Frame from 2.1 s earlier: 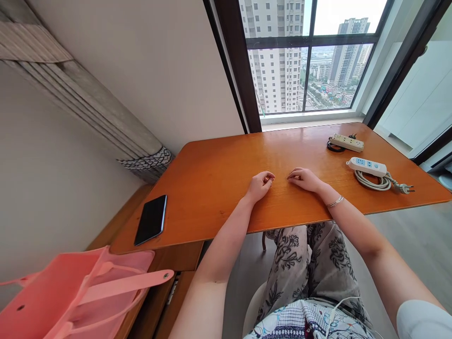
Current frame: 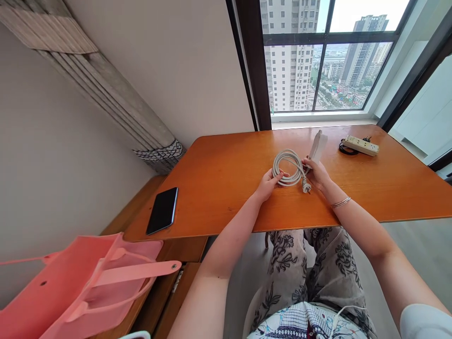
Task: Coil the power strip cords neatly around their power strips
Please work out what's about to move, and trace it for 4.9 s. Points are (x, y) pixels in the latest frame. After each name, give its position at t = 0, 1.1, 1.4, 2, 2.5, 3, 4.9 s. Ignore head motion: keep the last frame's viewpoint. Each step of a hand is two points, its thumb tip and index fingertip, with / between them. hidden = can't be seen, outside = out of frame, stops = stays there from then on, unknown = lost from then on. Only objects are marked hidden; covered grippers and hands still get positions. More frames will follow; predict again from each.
white power strip with white cord: (317, 149) (308, 154) (312, 152) (304, 156) (319, 149) (346, 151) (422, 160)
left hand: (284, 172)/(281, 173) (275, 169)/(282, 173) (279, 173)/(284, 169) (288, 189)/(289, 185) (277, 182)/(278, 178) (268, 172)/(264, 169) (263, 162)/(263, 145)
right hand: (302, 159)/(307, 158) (295, 174)/(298, 169) (297, 174)/(299, 164) (293, 179)/(294, 170) (303, 167)/(306, 160) (320, 154)/(327, 156) (422, 162)/(400, 160)

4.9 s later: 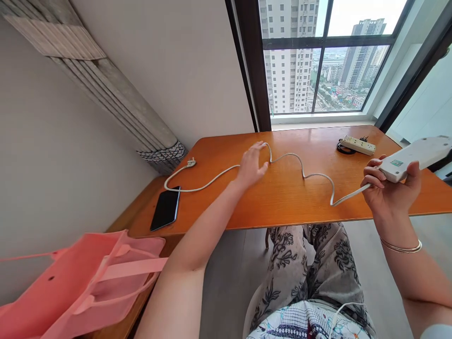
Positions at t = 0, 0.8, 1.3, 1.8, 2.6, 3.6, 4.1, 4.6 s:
white power strip with white cord: (415, 157) (435, 171) (415, 166) (411, 167) (405, 170) stops
cream power strip with black cord: (358, 145) (358, 145) (358, 145) (358, 145) (358, 145) (316, 163) (318, 144) (339, 138)
left hand: (263, 161)/(262, 145) (208, 155)/(216, 151) (176, 154)/(165, 162) (186, 163)/(173, 171) (244, 167)/(245, 163) (295, 172)/(293, 167) (283, 154)/(281, 158) (232, 138)/(243, 151)
right hand: (412, 158)/(392, 157) (425, 174)/(421, 173) (393, 168)/(422, 167) unknown

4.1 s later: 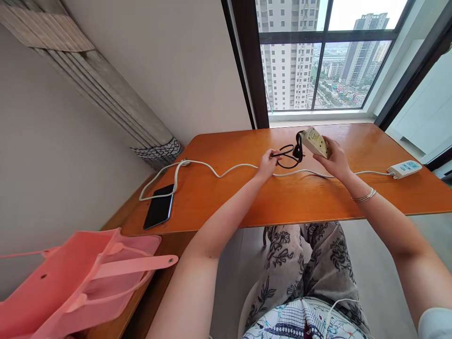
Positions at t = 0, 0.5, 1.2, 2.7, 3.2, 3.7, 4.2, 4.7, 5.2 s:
cream power strip with black cord: (315, 142) (337, 135) (347, 146) (418, 177) (419, 184) (434, 182) (423, 183) (420, 183) (412, 188)
left hand: (280, 152)/(277, 156) (228, 135)/(239, 149) (242, 163)/(239, 160) (152, 146)/(153, 150) (199, 163)/(197, 164) (217, 168)/(210, 181) (271, 193)/(270, 174) (269, 179)/(266, 177) (264, 166)/(257, 171)
right hand: (314, 156)/(321, 136) (331, 148)/(344, 130) (341, 157)/(352, 141) (418, 179)/(420, 168) (427, 188)/(422, 180) (388, 167)/(381, 161) (295, 199)/(288, 169) (293, 167)/(304, 172) (345, 90)/(342, 114)

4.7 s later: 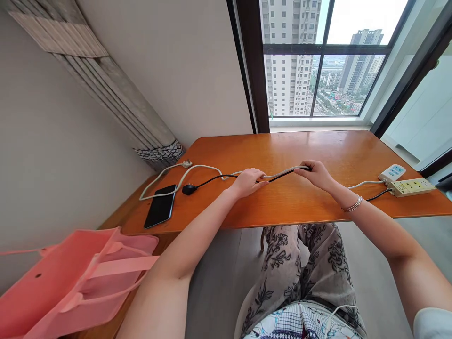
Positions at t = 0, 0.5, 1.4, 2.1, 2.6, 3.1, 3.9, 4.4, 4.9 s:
white power strip with white cord: (392, 173) (392, 174) (333, 181) (312, 179) (302, 180) (297, 181) (292, 181) stops
cream power strip with black cord: (412, 186) (404, 191) (336, 191) (315, 195) (303, 200) (304, 202) (297, 202) stops
left hand: (269, 181)/(266, 179) (265, 168)/(258, 173) (287, 167)/(289, 160) (294, 167)/(285, 175) (286, 174)/(276, 180) (278, 166)/(276, 177) (258, 151)/(261, 168) (254, 151)/(258, 168) (256, 153)/(261, 162)
right hand: (293, 169)/(303, 174) (340, 100)/(338, 121) (337, 20)/(317, 60) (362, 42)/(374, 54) (359, 86)/(368, 87) (352, 120)/(354, 128) (337, 166)/(331, 169) (338, 183)/(340, 181) (334, 192)/(337, 191)

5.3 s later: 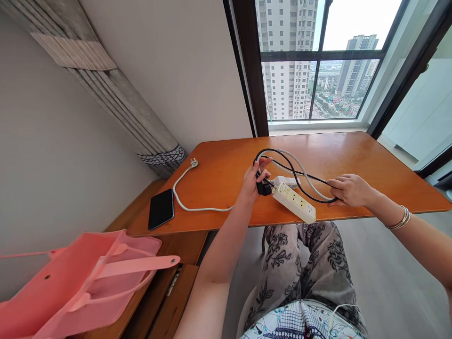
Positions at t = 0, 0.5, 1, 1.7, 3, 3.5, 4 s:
white power strip with white cord: (287, 182) (287, 183) (292, 185) (300, 188) (300, 189) stops
cream power strip with black cord: (295, 203) (297, 202) (296, 225) (294, 227) (285, 227) (287, 226) (290, 227)
left hand: (259, 157)/(264, 161) (266, 159)/(269, 162) (263, 154)/(289, 175) (296, 182)/(291, 189) (292, 175)/(284, 172) (292, 172)/(286, 170) (289, 170)/(286, 175)
right hand: (326, 200)/(336, 195) (314, 228)/(325, 212) (278, 171)/(293, 192) (288, 146)/(295, 145) (298, 165)/(299, 158) (299, 168)/(303, 160) (301, 179)/(298, 167)

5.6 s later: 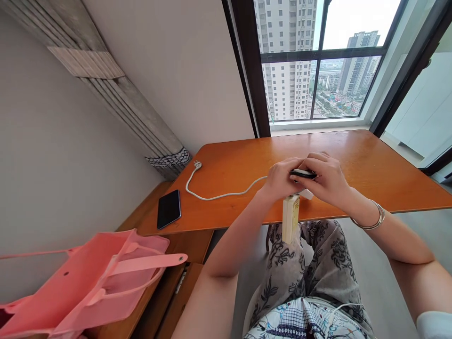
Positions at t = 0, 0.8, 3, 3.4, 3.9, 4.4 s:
white power strip with white cord: (306, 193) (315, 201) (310, 187) (304, 190) (305, 198) (305, 203)
cream power strip with black cord: (290, 219) (300, 225) (291, 205) (290, 208) (288, 209) (289, 213)
left hand: (306, 180)/(310, 169) (325, 179)/(314, 167) (305, 129)/(300, 138) (298, 137)/(294, 121) (301, 145)/(296, 146) (301, 150)/(297, 152)
right hand: (293, 173)/(303, 178) (277, 151)/(291, 135) (305, 128)/(302, 134) (303, 130)/(306, 116) (302, 133)/(308, 123) (298, 136)/(303, 133)

